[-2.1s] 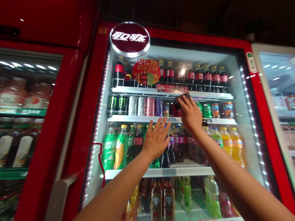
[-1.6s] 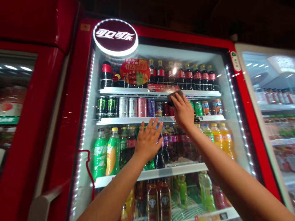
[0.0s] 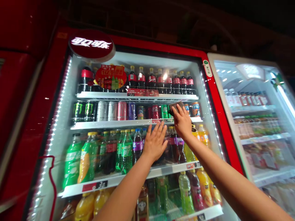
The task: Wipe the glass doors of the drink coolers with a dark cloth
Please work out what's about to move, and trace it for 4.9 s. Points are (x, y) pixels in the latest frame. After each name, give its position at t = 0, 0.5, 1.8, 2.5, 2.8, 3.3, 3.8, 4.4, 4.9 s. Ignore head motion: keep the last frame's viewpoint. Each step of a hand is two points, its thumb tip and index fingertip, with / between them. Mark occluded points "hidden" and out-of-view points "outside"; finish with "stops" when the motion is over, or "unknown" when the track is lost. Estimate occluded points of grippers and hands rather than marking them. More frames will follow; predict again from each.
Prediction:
dark gray cloth: (177, 109) (183, 107) (187, 111) (201, 99) (204, 107) (221, 116) (219, 106) (218, 118) (208, 113)
left hand: (168, 140)/(167, 125) (168, 141)/(168, 126) (179, 142)/(182, 129) (195, 138)/(198, 126) (197, 139)/(198, 126) (198, 139)/(201, 125) stops
right hand: (176, 117)/(171, 106) (182, 114)/(179, 103) (190, 120)/(184, 110) (202, 107)/(198, 97) (206, 116)/(202, 103) (222, 127)/(218, 113) (216, 112)/(216, 102) (216, 128)/(213, 116) (208, 123)/(204, 111)

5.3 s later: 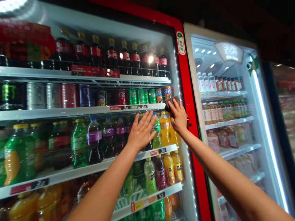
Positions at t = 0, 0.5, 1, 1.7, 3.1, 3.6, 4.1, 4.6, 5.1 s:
dark gray cloth: (173, 104) (166, 102) (148, 101) (133, 118) (106, 112) (98, 116) (63, 126) (54, 113) (40, 129)
left hand: (156, 132)/(157, 116) (139, 140)/(143, 126) (128, 146)/(132, 132) (129, 149)/(133, 135) (73, 169)/(79, 152) (72, 171)/(78, 153) (49, 186)/(63, 169) (15, 196)/(24, 178) (16, 199)/(24, 180)
right hand: (173, 114)/(168, 102) (164, 112)/(161, 98) (149, 112)/(143, 98) (138, 128)/(126, 117) (111, 122)/(97, 107) (104, 126)/(88, 113) (67, 142)/(49, 129) (61, 124)/(43, 116) (52, 139)/(23, 133)

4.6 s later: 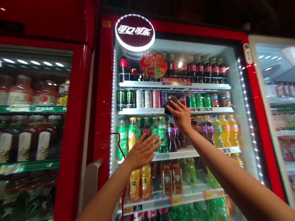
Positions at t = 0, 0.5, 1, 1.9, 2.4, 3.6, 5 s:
dark gray cloth: (171, 105) (167, 114) (161, 116) (143, 126) (132, 125) (113, 135) (107, 142)
left hand: (154, 154)/(162, 143) (155, 155)/(162, 144) (154, 155)/(161, 145) (124, 166)/(135, 154) (120, 167)/(130, 155) (113, 181)/(121, 165) (112, 185)/(121, 169)
right hand: (174, 113)/(166, 107) (170, 122)/(161, 116) (166, 124)/(155, 118) (147, 136)/(136, 130) (136, 137)/(125, 129) (119, 143)/(106, 141) (113, 152)/(100, 151)

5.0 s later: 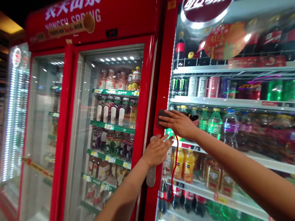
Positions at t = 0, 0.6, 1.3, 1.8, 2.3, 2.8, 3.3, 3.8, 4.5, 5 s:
dark gray cloth: (164, 118) (186, 109) (196, 126) (216, 123) (230, 124) (243, 126) (261, 121) outside outside outside
left hand: (167, 152)/(173, 143) (165, 150)/(173, 141) (170, 147)/(179, 137) (207, 152)/(212, 135) (215, 155)/(217, 131) (215, 153)/(219, 130) (235, 156)/(244, 137) (278, 157)/(290, 136) (283, 155)/outside (282, 154)/outside
right hand: (169, 128)/(160, 124) (186, 120)/(178, 112) (200, 138)/(189, 127) (219, 136)/(206, 125) (234, 138)/(224, 123) (242, 140)/(235, 126) (262, 137)/(251, 121) outside/(290, 118) outside outside

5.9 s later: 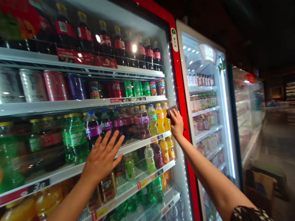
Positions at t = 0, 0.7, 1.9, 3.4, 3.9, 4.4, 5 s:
dark gray cloth: (172, 113) (184, 123) (181, 127) (150, 133) (140, 143) (137, 147) (121, 168)
left hand: (124, 152)/(125, 137) (125, 152)/(127, 136) (124, 153)/(127, 137) (123, 155)/(126, 138) (123, 157)/(126, 139) (123, 158)/(124, 140) outside/(76, 194)
right hand: (173, 124)/(169, 111) (183, 130)/(181, 118) (178, 137)/(179, 124) (149, 144)/(145, 132) (142, 157)/(135, 145) (141, 160)/(130, 151) (128, 182)/(110, 173)

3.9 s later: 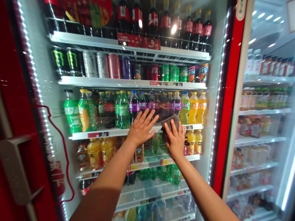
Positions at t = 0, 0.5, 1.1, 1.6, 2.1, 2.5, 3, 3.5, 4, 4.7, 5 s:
dark gray cloth: (170, 123) (167, 126) (152, 138) (139, 138) (132, 142) (123, 141) (110, 148) (96, 154) (70, 153) (54, 144) (57, 169)
left hand: (154, 131)/(159, 116) (154, 131)/(158, 116) (123, 164)/(124, 143) (110, 171)/(116, 147) (110, 171)/(117, 147) (107, 172)/(113, 150) (57, 178)/(67, 160) (46, 179)/(53, 164) (44, 184)/(54, 168) (36, 197)/(30, 175) (33, 202)/(26, 178)
right hand: (170, 136)/(166, 124) (168, 138)/(161, 127) (156, 151)/(145, 138) (143, 152)/(130, 141) (138, 154)/(122, 145) (129, 153)/(113, 142) (114, 162)/(97, 150) (100, 167)/(83, 157) (73, 167)/(54, 156) (57, 160)/(38, 149) (57, 183)/(39, 180)

